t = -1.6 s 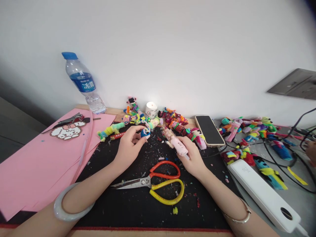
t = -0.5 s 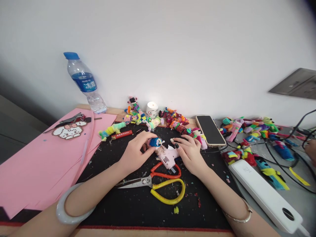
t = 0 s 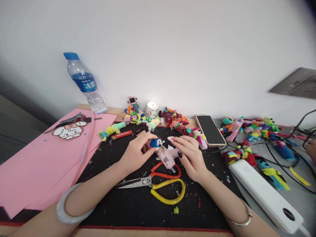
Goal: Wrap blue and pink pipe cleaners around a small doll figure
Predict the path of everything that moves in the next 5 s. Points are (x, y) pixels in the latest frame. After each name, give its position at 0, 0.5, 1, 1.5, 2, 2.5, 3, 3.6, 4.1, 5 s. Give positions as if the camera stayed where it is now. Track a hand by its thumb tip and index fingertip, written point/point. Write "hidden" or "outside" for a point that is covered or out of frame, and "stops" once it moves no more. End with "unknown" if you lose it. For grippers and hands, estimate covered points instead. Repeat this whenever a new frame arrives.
left hand: (156, 147)/(158, 140) (158, 148)/(159, 142) (157, 149)/(159, 143) (157, 149)/(159, 142) (157, 149)/(159, 143) (157, 149)/(158, 143) (157, 150)/(159, 145) stops
right hand: (180, 154)/(171, 143) (177, 163)/(167, 147) (176, 166)/(165, 149) (176, 164)/(166, 146) (174, 165)/(164, 146) (173, 165)/(165, 145) (171, 168)/(162, 146) stops

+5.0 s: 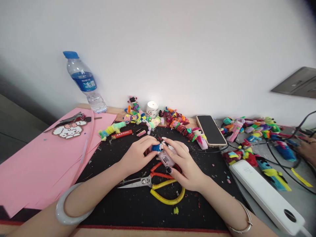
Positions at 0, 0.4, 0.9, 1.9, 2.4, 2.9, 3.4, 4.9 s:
small doll wrapped in blue pipe cleaner: (157, 147) (157, 146) (157, 147) (157, 146) (147, 133) (146, 132) (150, 139) (153, 143)
pink hot glue gun: (166, 159) (166, 159) (166, 159) (166, 159) (166, 159) (168, 157) (174, 153) (174, 153)
left hand: (156, 151)/(160, 147) (157, 150)/(160, 146) (157, 150)/(159, 146) (157, 149)/(159, 145) (150, 136)/(148, 129) (148, 135)/(146, 129) (152, 142)/(151, 136) (97, 124)/(96, 118)
right hand: (170, 168)/(162, 146) (172, 168)/(163, 146) (170, 170)/(161, 148) (170, 168)/(163, 146) (177, 149)/(171, 140) (176, 147)/(174, 148) (182, 142)/(183, 148) (186, 144)/(183, 151)

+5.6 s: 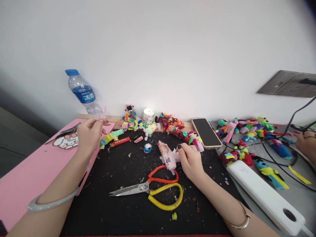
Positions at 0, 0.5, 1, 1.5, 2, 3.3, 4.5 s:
long pink pipe cleaner: (91, 161) (136, 155) (171, 167) (191, 169) (195, 170) (194, 167) (190, 169)
long lavender pipe cleaner: hidden (101, 157) (96, 145) stops
left hand: (102, 123)/(107, 122) (121, 124)/(123, 119) (148, 148)/(154, 141) (143, 144)/(146, 137) (147, 151)/(151, 138) (142, 137)/(141, 131) (143, 139)/(136, 134)
right hand: (180, 147)/(178, 155) (179, 149)/(175, 154) (165, 168)/(168, 159) (179, 154)/(172, 152) (184, 151)/(174, 142) (181, 148)/(175, 145) (179, 150)/(172, 143)

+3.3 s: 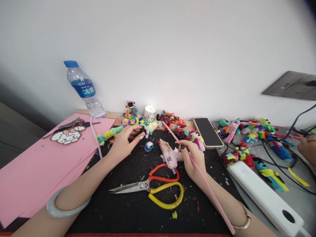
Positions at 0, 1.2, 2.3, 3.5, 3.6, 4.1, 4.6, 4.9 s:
long pink pipe cleaner: (197, 168) (193, 170) (186, 181) (190, 187) (190, 188) (194, 196) (201, 207) (204, 207)
left hand: (143, 135)/(142, 128) (145, 137)/(138, 131) (142, 133)/(145, 139) (146, 149)/(143, 156) (147, 149)/(145, 156) (148, 148)/(146, 154) (153, 157)/(148, 163) (151, 153)/(157, 149)
right hand: (183, 148)/(177, 144) (182, 150)/(174, 142) (170, 164)/(160, 157) (170, 163)/(169, 169) (170, 165)/(169, 171) (168, 168)/(169, 176) (164, 169)/(167, 174) (169, 165)/(170, 173)

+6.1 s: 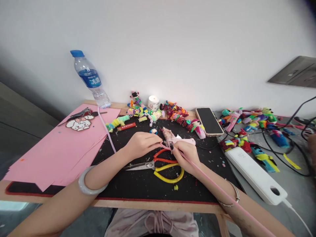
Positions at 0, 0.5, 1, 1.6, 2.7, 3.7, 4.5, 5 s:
small doll wrapped in blue pipe cleaner: (154, 132) (154, 132) (154, 132) (154, 132) hidden hidden (163, 133) (163, 133)
pink hot glue gun: (172, 138) (172, 138) (172, 138) (172, 138) (170, 136) (175, 135) (183, 133) (182, 133)
long pink pipe cleaner: (212, 182) (210, 181) (213, 182) (212, 181) (149, 173) (160, 169) (149, 172) (148, 173)
left hand: (161, 146)/(162, 142) (162, 148)/(163, 147) (163, 144)/(164, 141) (162, 142)/(163, 142) (159, 130)/(160, 133) (161, 132)/(162, 135) (162, 135)/(161, 144) (162, 134)/(161, 143)
right hand: (173, 147)/(174, 155) (174, 145)/(174, 152) (174, 145)/(173, 151) (174, 146)/(173, 151) (175, 148)/(168, 144) (178, 139)/(176, 133) (177, 137)/(176, 134) (176, 137)/(176, 134)

